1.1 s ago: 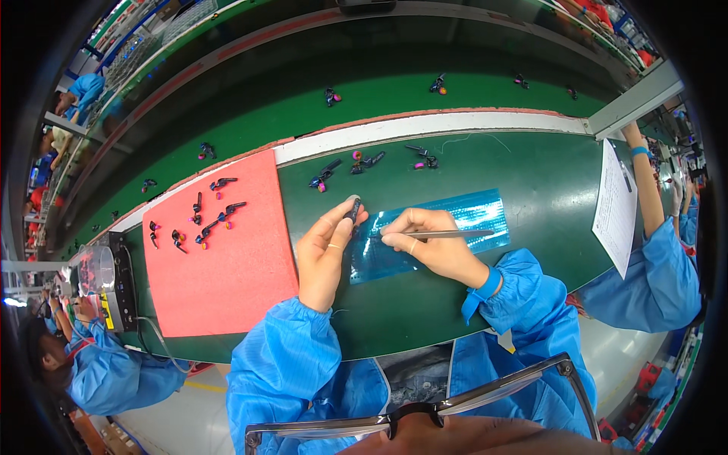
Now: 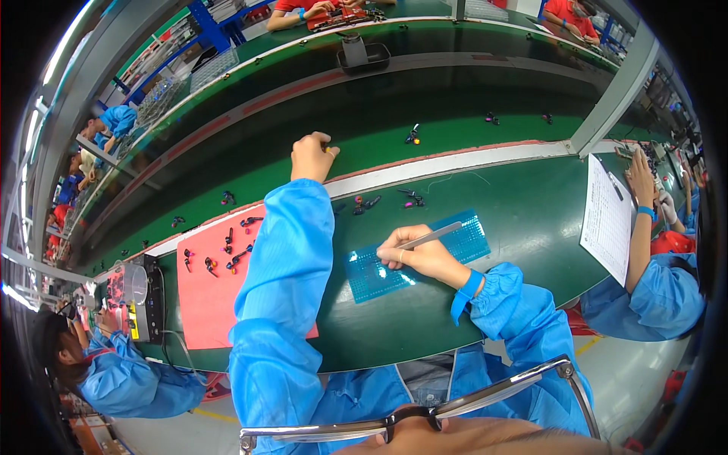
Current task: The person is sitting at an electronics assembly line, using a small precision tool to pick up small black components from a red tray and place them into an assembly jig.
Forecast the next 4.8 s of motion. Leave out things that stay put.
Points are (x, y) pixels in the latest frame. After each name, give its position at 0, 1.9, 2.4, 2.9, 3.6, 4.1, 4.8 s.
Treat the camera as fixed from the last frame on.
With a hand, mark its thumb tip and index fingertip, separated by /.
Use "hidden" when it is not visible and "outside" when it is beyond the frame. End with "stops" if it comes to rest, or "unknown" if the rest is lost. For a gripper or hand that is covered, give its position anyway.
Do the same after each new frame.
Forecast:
metal tweezers: (423, 239) (441, 250) (435, 254) (429, 260) (431, 253) stops
right hand: (381, 255)/(383, 256) (402, 244)/(404, 242) (395, 257)/(395, 256) (387, 267)/(389, 264) (398, 251)/(396, 245) stops

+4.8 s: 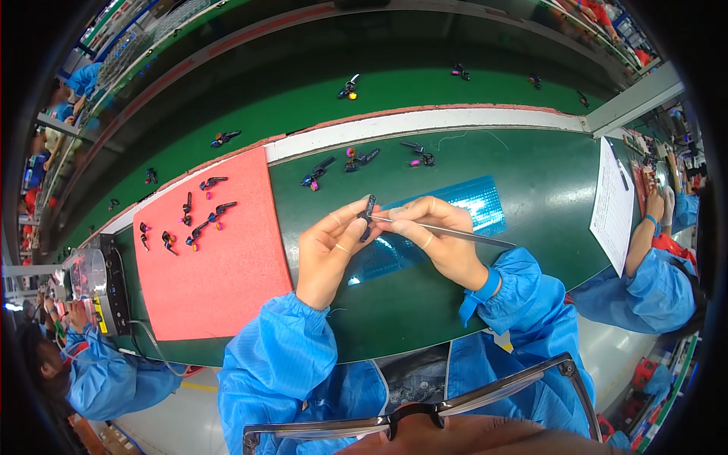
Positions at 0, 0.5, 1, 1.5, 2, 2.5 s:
metal tweezers: (444, 231) (444, 232) (439, 229) (436, 229) (445, 222) (441, 216)
black earpiece: (367, 213) (367, 213) (353, 206) (351, 207) (341, 183) hidden
right hand: (399, 227)/(396, 222) (400, 225)/(397, 221) (387, 234)/(390, 233) (384, 235)/(387, 234) (393, 227)/(393, 227) (391, 220)/(391, 220)

